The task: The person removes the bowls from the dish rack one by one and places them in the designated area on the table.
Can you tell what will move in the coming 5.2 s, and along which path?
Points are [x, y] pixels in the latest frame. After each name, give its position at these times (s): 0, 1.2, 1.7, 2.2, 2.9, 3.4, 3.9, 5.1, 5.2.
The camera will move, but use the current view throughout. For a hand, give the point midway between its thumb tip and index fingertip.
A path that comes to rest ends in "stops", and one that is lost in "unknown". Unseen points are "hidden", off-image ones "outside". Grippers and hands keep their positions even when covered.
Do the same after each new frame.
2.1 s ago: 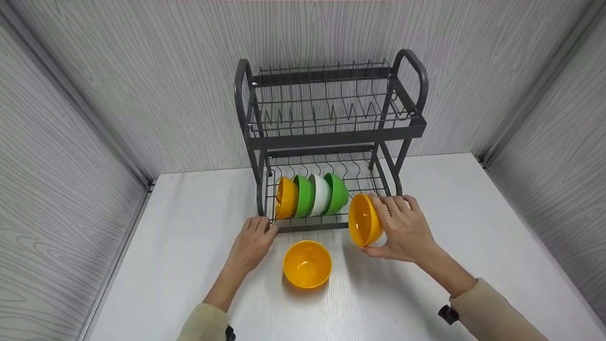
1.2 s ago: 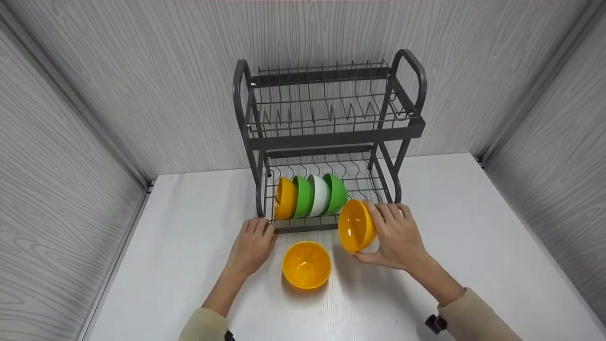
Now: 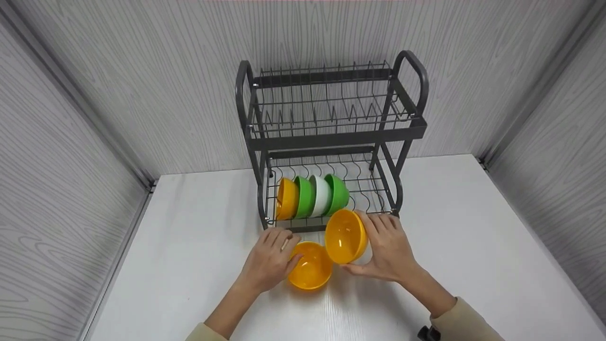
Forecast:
orange plastic bowl: [347, 237] [335, 245] [333, 245] [331, 247] [329, 246] [325, 248] [321, 252] [311, 262] [311, 261]
left hand: [296, 241] [320, 261] [320, 260] [321, 264] [319, 265] [313, 265] [309, 269] [297, 275] [297, 275]
right hand: [344, 234] [333, 242] [331, 242] [330, 242] [331, 242] [327, 244] [324, 248] [316, 257] [315, 258]

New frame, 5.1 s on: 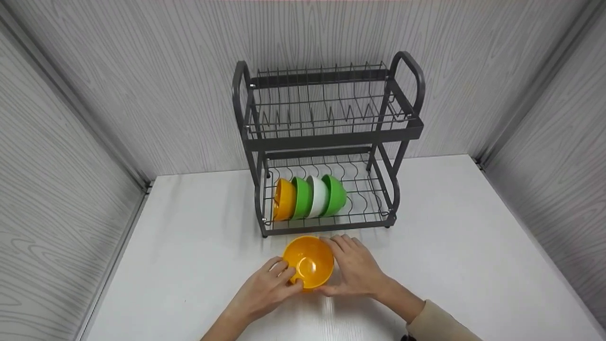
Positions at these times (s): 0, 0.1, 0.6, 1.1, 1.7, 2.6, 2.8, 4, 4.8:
left hand: [294, 276] [294, 276] [293, 276] [290, 279] [292, 281] [296, 277] [295, 276] [272, 239] [270, 228]

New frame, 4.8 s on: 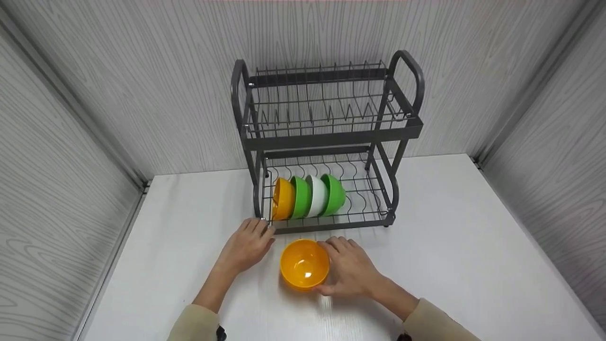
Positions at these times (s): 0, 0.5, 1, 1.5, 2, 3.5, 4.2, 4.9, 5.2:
right hand: [312, 260] [312, 260] [311, 260] [312, 260] [314, 258] [330, 217] [332, 202] [330, 196] [327, 194]

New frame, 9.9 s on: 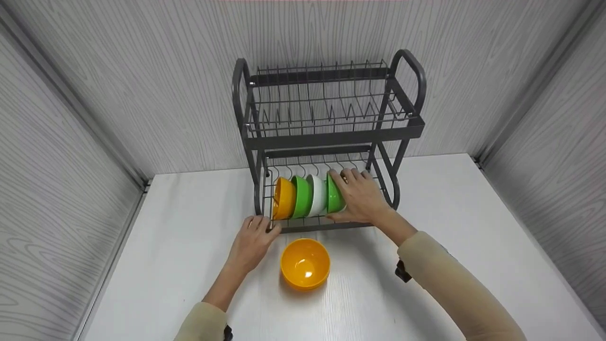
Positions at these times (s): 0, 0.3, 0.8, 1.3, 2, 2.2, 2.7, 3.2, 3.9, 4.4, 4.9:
green plastic bowl: [335, 192] [337, 191] [341, 190] [346, 189] [346, 201] [346, 204] [348, 210] [348, 218] [350, 223] [350, 230] [348, 235]
left hand: [268, 223] [268, 223] [268, 224] [268, 224] [268, 223] [268, 223] [268, 223] [272, 226] [279, 230] [302, 242] [324, 255]
right hand: [325, 190] [327, 188] [331, 185] [336, 185] [340, 197] [340, 200] [343, 208] [343, 214] [348, 220] [348, 227] [346, 232]

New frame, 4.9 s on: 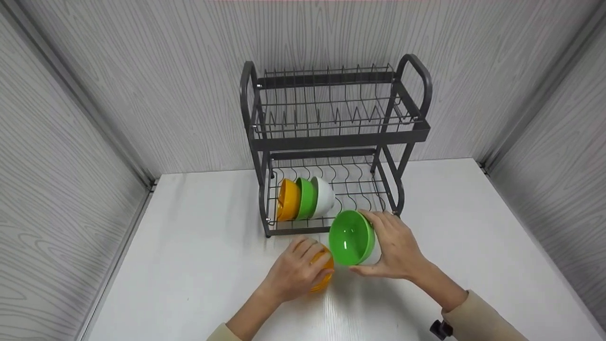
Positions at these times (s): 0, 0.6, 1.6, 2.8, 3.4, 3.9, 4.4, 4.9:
green plastic bowl: [352, 238] [350, 244] [350, 246] [356, 258] [358, 262] stops
left hand: [327, 257] [332, 259] [333, 263] [337, 271] [337, 272] [337, 272] [335, 269] [323, 264]
right hand: [350, 235] [347, 238] [350, 242] [351, 253] [350, 256] [352, 258] stops

